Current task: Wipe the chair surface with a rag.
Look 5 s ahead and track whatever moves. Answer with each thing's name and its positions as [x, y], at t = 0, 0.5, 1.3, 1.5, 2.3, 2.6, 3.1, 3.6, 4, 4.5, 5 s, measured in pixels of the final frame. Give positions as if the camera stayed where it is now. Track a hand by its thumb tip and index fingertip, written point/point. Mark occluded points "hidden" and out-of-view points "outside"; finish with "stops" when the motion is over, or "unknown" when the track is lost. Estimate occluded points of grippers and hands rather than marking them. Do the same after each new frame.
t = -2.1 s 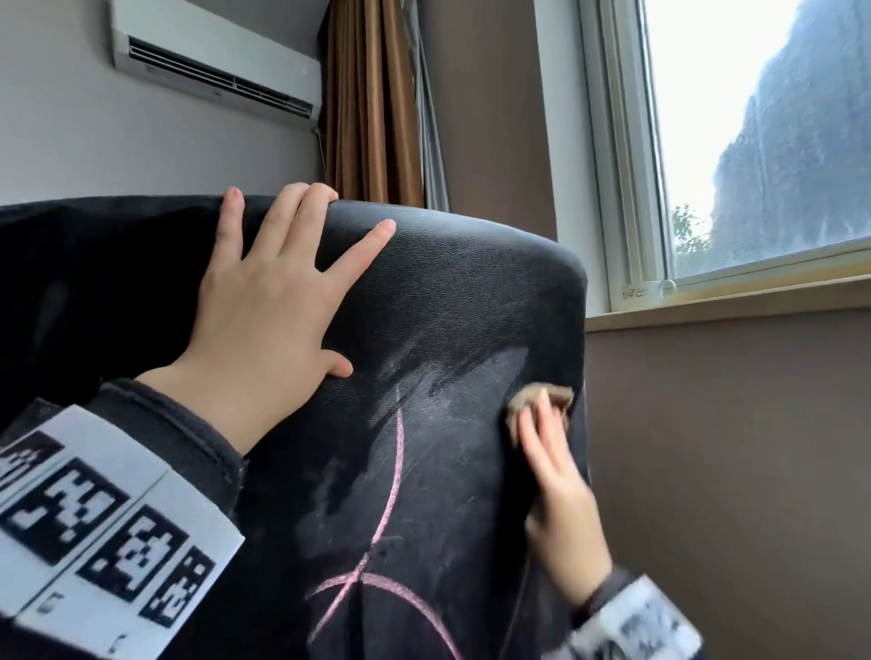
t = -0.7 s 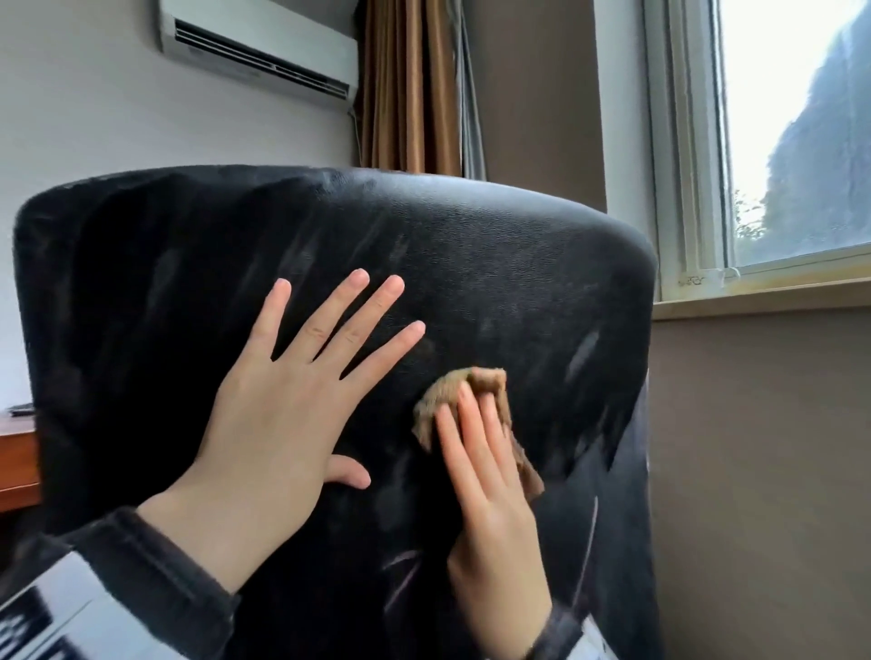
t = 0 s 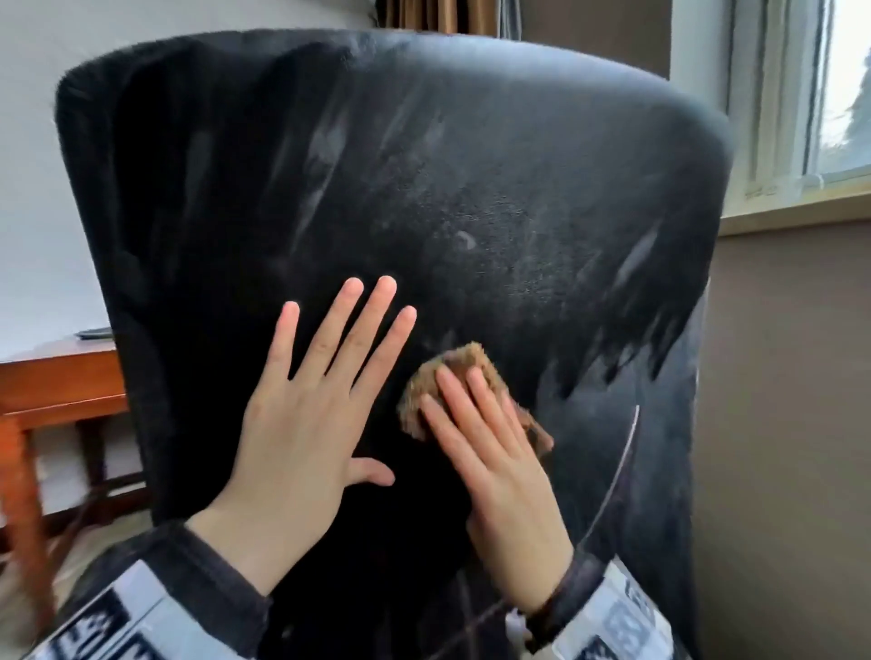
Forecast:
brown rag: [463, 400] [491, 374] [579, 404] [548, 548] [629, 456] [649, 337] [579, 400] [665, 427] [692, 381] [583, 502] outside
left hand: [382, 497]/[389, 314] [359, 492]/[353, 330] [440, 544]/[433, 372] [440, 542]/[434, 374] [458, 539]/[449, 377] [464, 536]/[455, 377] [451, 547]/[443, 385] [468, 523]/[445, 391] [465, 545]/[452, 386] [384, 589]/[344, 455] [373, 630]/[293, 487]
right hand: [444, 455]/[426, 398] [520, 442]/[478, 380] [588, 474]/[562, 394] [534, 585]/[530, 518] [618, 552]/[608, 446] [632, 433]/[626, 342] [571, 507]/[560, 396] [645, 524]/[647, 420] [671, 476]/[673, 377] unknown

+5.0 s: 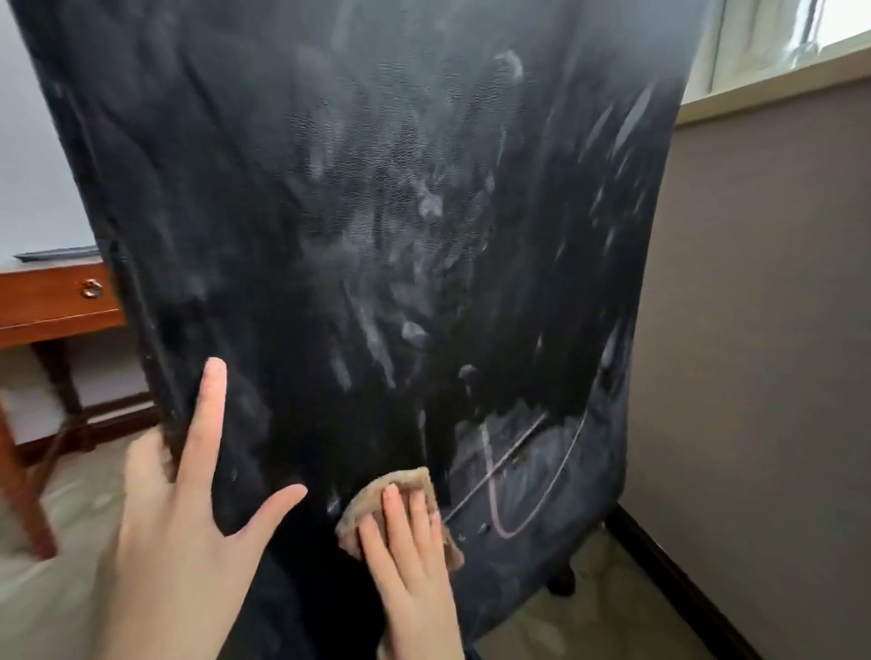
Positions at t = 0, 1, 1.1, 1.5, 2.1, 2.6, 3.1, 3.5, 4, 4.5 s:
brown rag: [392, 516] [520, 419] [465, 502] [489, 487] [458, 517] [577, 411] [620, 332] [616, 313] [621, 329] [621, 309]
left hand: [322, 486]/[212, 339] [345, 596]/[386, 417] [345, 597]/[387, 417] [342, 585]/[377, 417] [371, 552]/[421, 402] [365, 550]/[419, 403] [391, 553]/[434, 401] [400, 557]/[439, 403] [415, 547]/[448, 402] [426, 541]/[452, 400]
right hand: [440, 491]/[427, 442] [481, 457]/[506, 402] [422, 544]/[446, 484] [446, 518]/[475, 467] [452, 546]/[450, 495] [554, 425]/[590, 395] [594, 346]/[626, 318] [590, 327]/[620, 296] [603, 337]/[628, 314] [609, 320]/[629, 301]

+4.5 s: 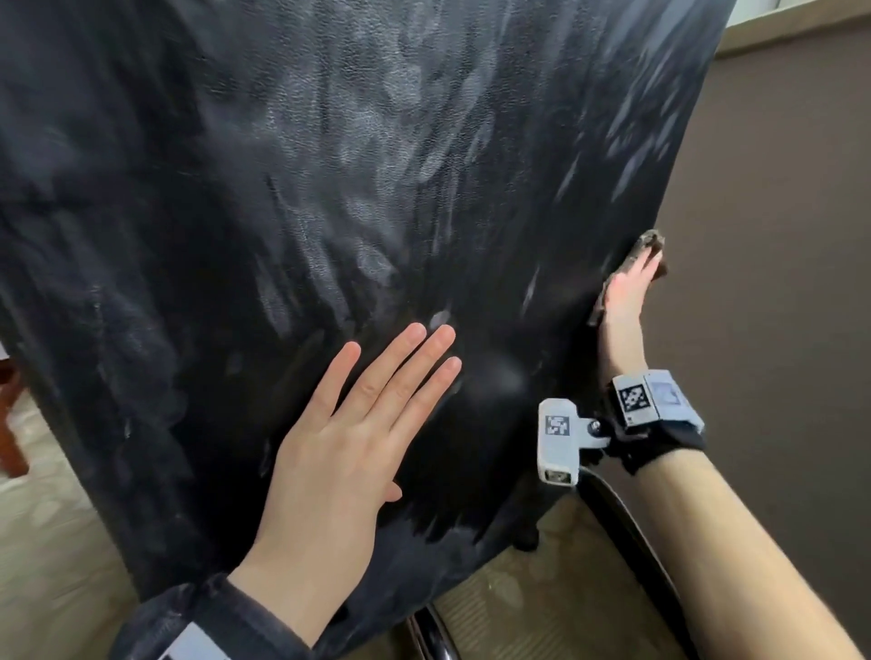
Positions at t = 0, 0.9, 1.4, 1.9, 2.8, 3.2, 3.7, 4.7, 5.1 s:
brown rag: [633, 267] [557, 360] [524, 412] [555, 470] [301, 642] [273, 604] [221, 617] [135, 435] [178, 376]
left hand: [378, 506]/[421, 354] [323, 548]/[353, 392] [324, 547]/[355, 396] [344, 540]/[368, 394] [169, 550]/[66, 418] [135, 562]/[40, 423] [18, 557]/[54, 421] [53, 442]/outside [97, 386]/outside
right hand: [617, 278]/[642, 259] [521, 377]/[561, 355] [480, 431]/[532, 401] [534, 474]/[563, 460] outside outside/[239, 619] outside/[193, 629] [151, 508]/[79, 454] [171, 474]/[108, 392]

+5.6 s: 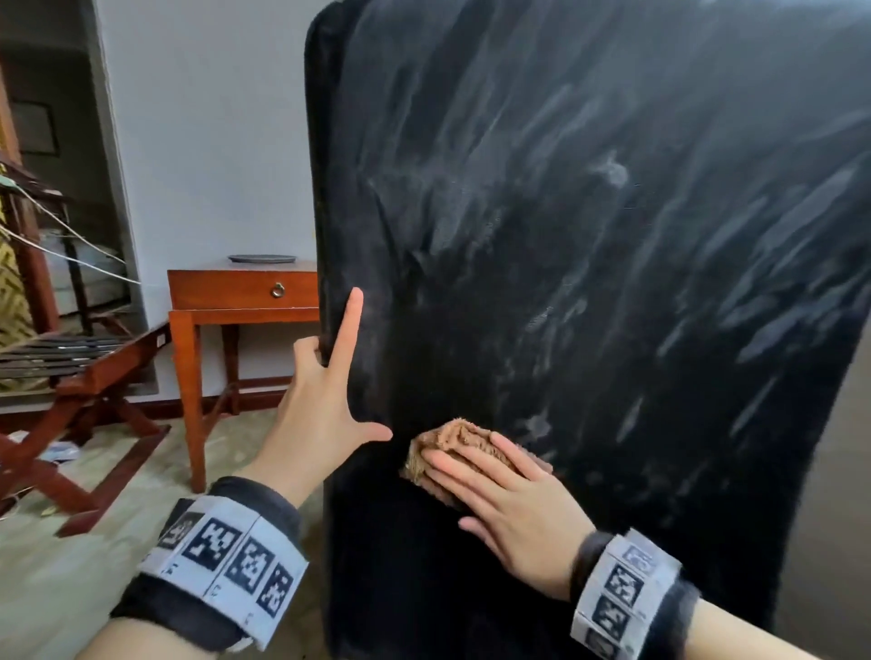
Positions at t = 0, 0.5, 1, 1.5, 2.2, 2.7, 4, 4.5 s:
brown rag: [463, 460] [513, 478] [537, 482] [673, 448] [503, 459] [161, 243] [248, 194] [259, 226]
left hand: [399, 432]/[352, 290] [454, 434]/[478, 288] [439, 446]/[465, 314] [492, 485]/[510, 392] [485, 443]/[462, 412] [180, 233]/[193, 217] [241, 192]/[239, 182] [254, 226]/[254, 218]
right hand: [467, 523]/[435, 467] [537, 525]/[489, 479] [555, 526]/[511, 480] [648, 467]/[677, 418] [524, 416]/[514, 412] [132, 262]/[202, 240] [250, 199]/[257, 195] [261, 229]/[264, 228]

